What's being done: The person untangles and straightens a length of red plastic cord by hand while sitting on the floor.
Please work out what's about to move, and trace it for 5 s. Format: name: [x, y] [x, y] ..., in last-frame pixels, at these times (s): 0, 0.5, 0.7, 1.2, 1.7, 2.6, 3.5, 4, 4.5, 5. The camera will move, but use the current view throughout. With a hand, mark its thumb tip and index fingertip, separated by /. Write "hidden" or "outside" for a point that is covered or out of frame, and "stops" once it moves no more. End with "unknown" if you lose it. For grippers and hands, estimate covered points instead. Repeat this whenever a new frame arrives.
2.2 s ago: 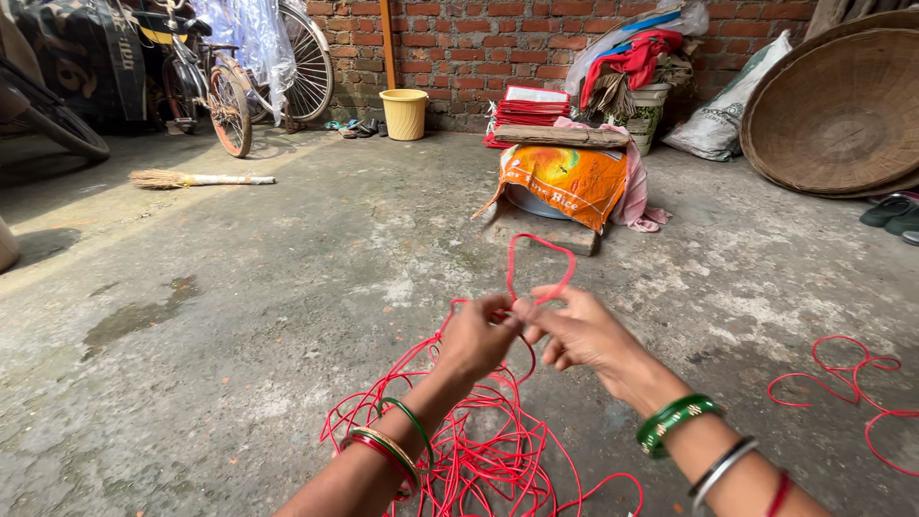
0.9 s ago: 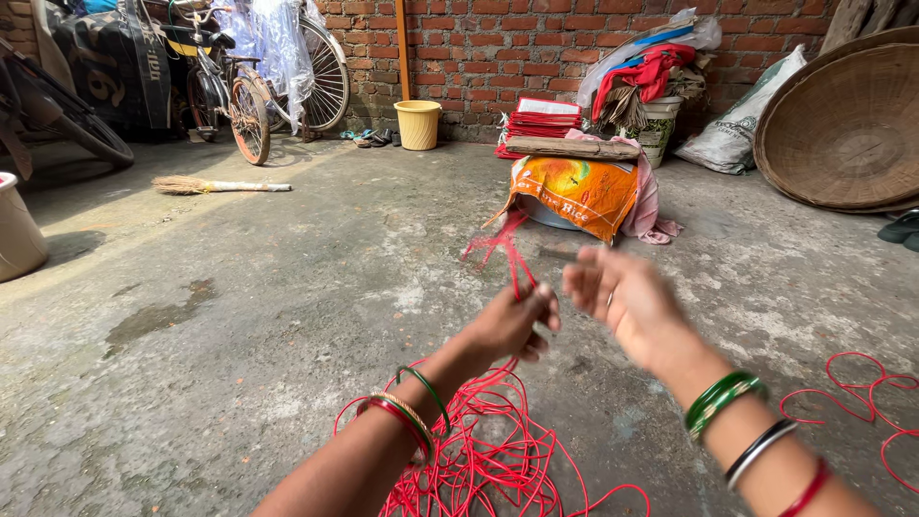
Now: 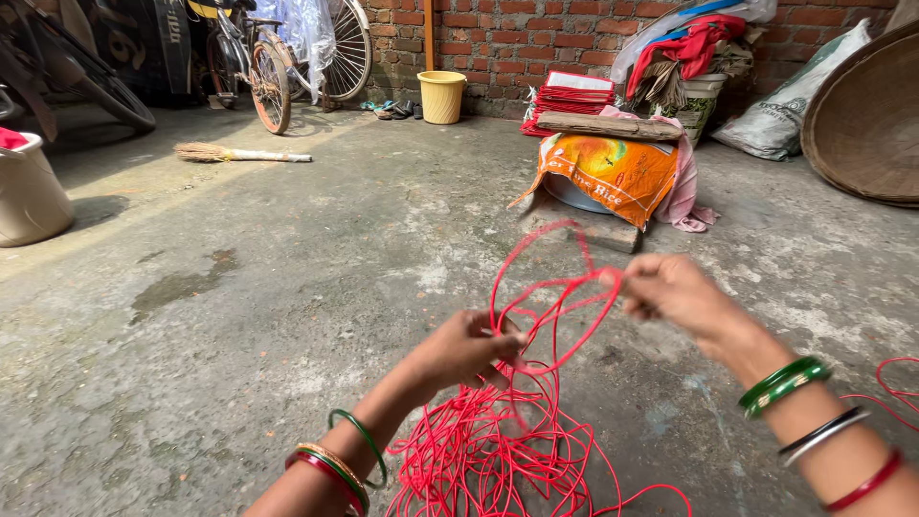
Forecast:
tangled bundle of red plastic cord: [488, 438] [511, 421] [524, 431] [523, 427] [515, 425] [522, 426] [516, 421] [512, 425] [501, 426] [491, 446]
left hand: [521, 338]/[517, 348] [509, 372]/[475, 317] [574, 349]/[562, 290] [598, 335]/[566, 302] [495, 320]/[521, 260] [614, 320]/[641, 289] [574, 289]/[592, 277] [558, 251]/[566, 264] [537, 239]/[543, 246] [504, 254]/[511, 262]
right hand: [608, 278]/[624, 298] [734, 178]/[737, 193] [700, 204]/[700, 222] [696, 270]/[700, 272] [714, 277]/[709, 272] [629, 390]/[600, 354] [633, 329]/[640, 315] [617, 408]/[648, 410] [575, 448]/[579, 444] [551, 421]/[581, 448]

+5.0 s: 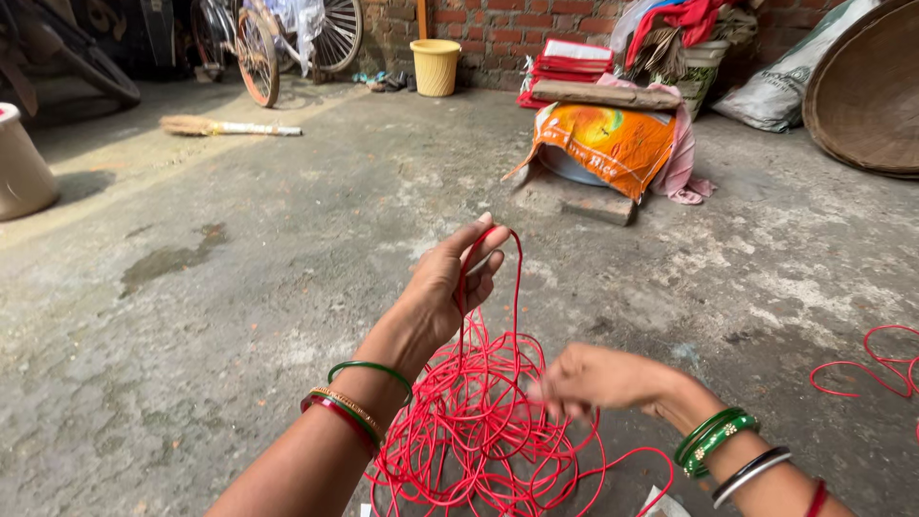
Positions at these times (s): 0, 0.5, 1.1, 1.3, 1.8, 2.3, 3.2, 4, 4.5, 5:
tangled bundle of red plastic cord: [474, 416] [472, 437] [480, 439] [487, 431] [507, 435] [501, 431] [506, 421] [508, 413] [509, 443] [469, 441]
left hand: [488, 223]/[495, 232] [546, 369]/[550, 378] [473, 397]/[465, 393] [450, 372]/[454, 350] [545, 362]/[550, 320] [597, 366]/[602, 316] [576, 319]/[601, 337] [525, 268]/[534, 294] [559, 192]/[580, 214] [474, 360]/[493, 340]
right hand: [535, 392]/[566, 418] [557, 315]/[554, 338] [621, 306]/[588, 321] [662, 345]/[637, 355] [669, 349]/[615, 314] [699, 298]/[672, 307] [702, 325]/[690, 327] [719, 316]/[685, 330] [656, 406]/[604, 310] [729, 240]/[721, 277]

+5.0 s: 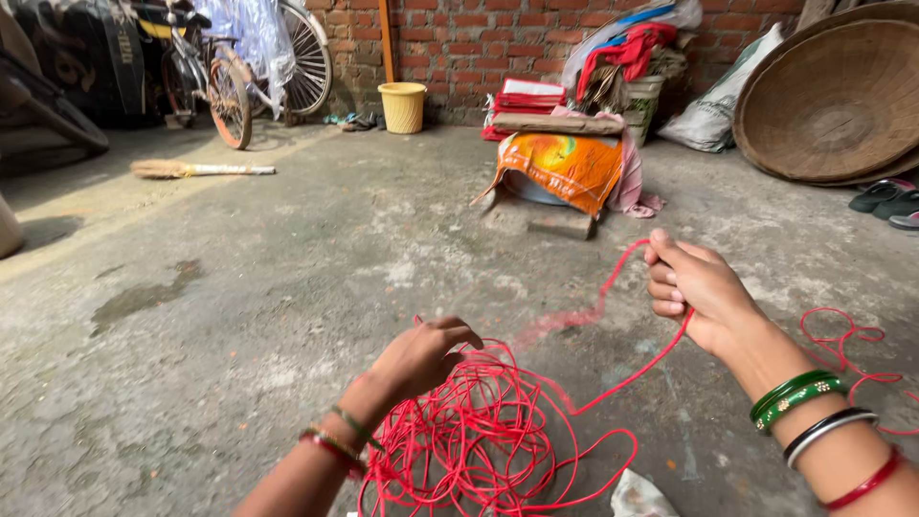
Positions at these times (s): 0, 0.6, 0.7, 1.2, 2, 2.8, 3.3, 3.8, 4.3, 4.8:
tangled bundle of red plastic cord: [459, 428] [452, 430] [459, 425] [480, 340] [539, 390] [559, 398] [552, 405] [556, 401] [544, 403] [553, 415]
left hand: [460, 359]/[475, 339] [438, 409]/[426, 398] [459, 391]/[438, 374] [497, 195]/[526, 188] [613, 353]/[630, 297] [591, 381]/[577, 380] [641, 340]/[637, 315] [542, 331]/[501, 300] [611, 427]/[584, 410] [622, 459]/[605, 428]
right hand: [659, 232]/[657, 263] [498, 420]/[486, 371] [473, 444]/[487, 363] [578, 190]/[564, 203] [614, 399]/[643, 357] [748, 355]/[701, 357] [625, 396]/[652, 353] [685, 370]/[672, 375] [654, 386]/[631, 407] [646, 399]/[641, 389]

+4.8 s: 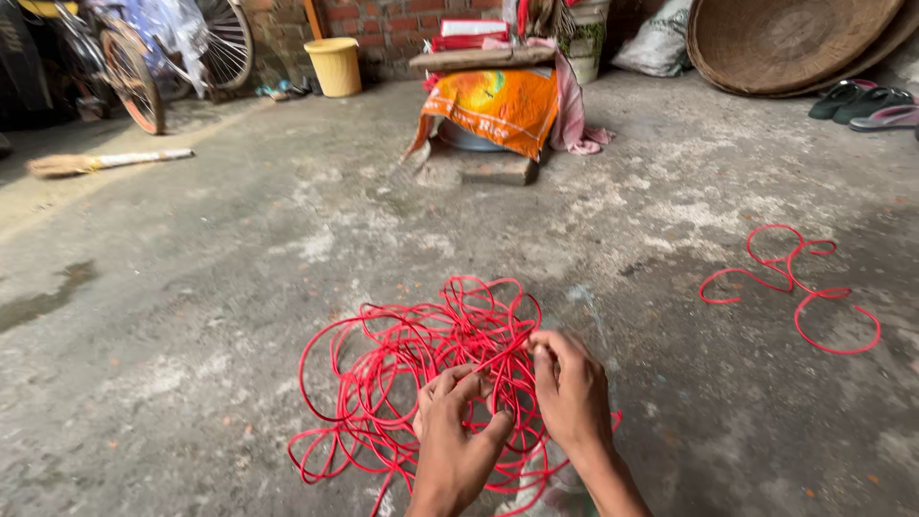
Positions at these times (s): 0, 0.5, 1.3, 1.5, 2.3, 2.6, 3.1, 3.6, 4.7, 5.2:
tangled bundle of red plastic cord: [431, 381] [421, 380] [458, 374] [456, 369] [441, 369] [446, 366] [441, 364] [425, 369] [445, 371] [431, 369]
left hand: [507, 421]/[492, 387] [465, 394]/[473, 374] [478, 327]/[495, 342] [487, 369]/[497, 348] [486, 396]/[499, 346] [482, 410]/[508, 385] [452, 398]/[432, 306] [367, 346]/[342, 334] [449, 363]/[437, 352] [429, 325]/[396, 356]
right hand: [538, 348]/[533, 337] [510, 381]/[507, 357] [599, 356]/[565, 318] [593, 351]/[564, 307] [554, 347]/[523, 324] [554, 328]/[556, 300] [603, 304]/[596, 309] [623, 310]/[611, 318] [606, 293]/[592, 301] [541, 318]/[523, 321]

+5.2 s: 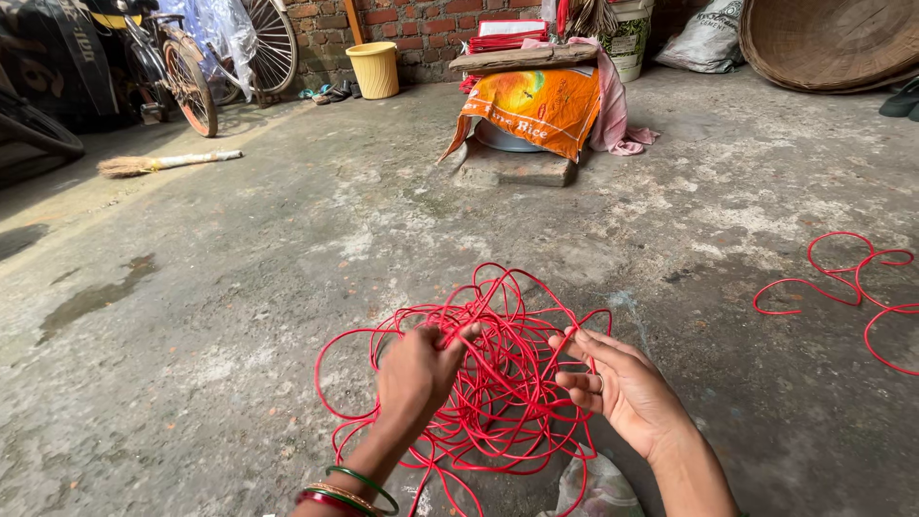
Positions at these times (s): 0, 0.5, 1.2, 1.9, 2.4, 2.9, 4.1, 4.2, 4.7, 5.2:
tangled bundle of red plastic cord: [474, 381] [456, 381] [465, 382] [438, 392] [469, 380] [456, 383] [470, 382] [471, 382] [468, 391] [458, 392]
left hand: [473, 336]/[440, 366] [540, 387]/[541, 352] [354, 292]/[354, 309] [390, 337]/[374, 316] [405, 368]/[392, 338] [359, 140]/[347, 160] [467, 374]/[473, 381] [443, 365]/[446, 375] [412, 344]/[426, 339] [405, 343]/[420, 339]
right hand: [588, 335]/[568, 337] [536, 374]/[538, 361] [648, 349]/[648, 348] [448, 318]/[428, 283] [488, 155]/[492, 182] [557, 175]/[550, 195] [431, 246]/[421, 215] [450, 243]/[446, 196] [582, 353]/[596, 344] [507, 436]/[501, 416]

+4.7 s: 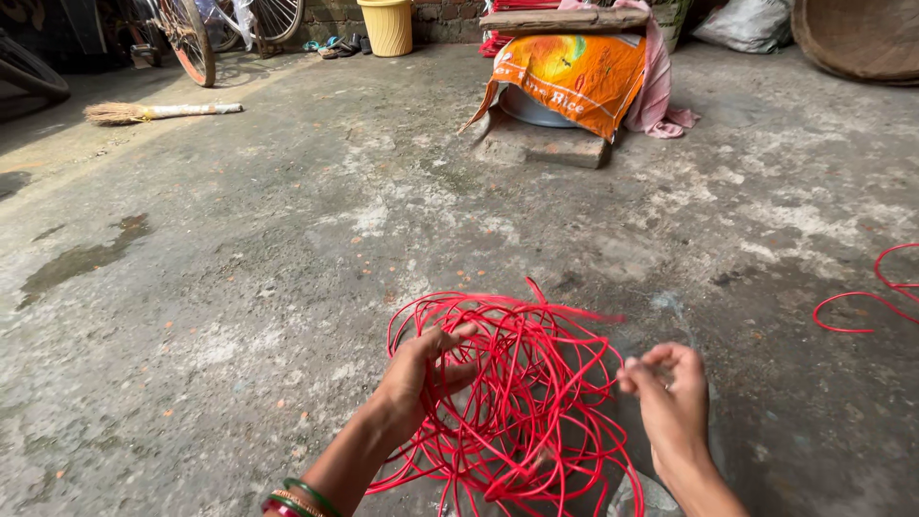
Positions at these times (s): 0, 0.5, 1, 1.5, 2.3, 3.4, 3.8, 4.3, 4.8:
tangled bundle of red plastic cord: [505, 395] [492, 394] [505, 371] [533, 380] [515, 373] [520, 424] [511, 414] [503, 379] [501, 391]
left hand: [447, 341]/[460, 335] [438, 338]/[452, 332] [435, 318]/[428, 332] [552, 293]/[520, 250] [584, 240]/[599, 224] [568, 316]/[564, 375] [740, 289]/[716, 311] [496, 458]/[512, 408] [469, 411]/[461, 353]
right hand: [632, 360]/[648, 351] [543, 444]/[537, 422] [662, 351]/[646, 336] outside outside outside [632, 375]/[646, 316] [788, 330]/[778, 297] [543, 411]/[547, 327]

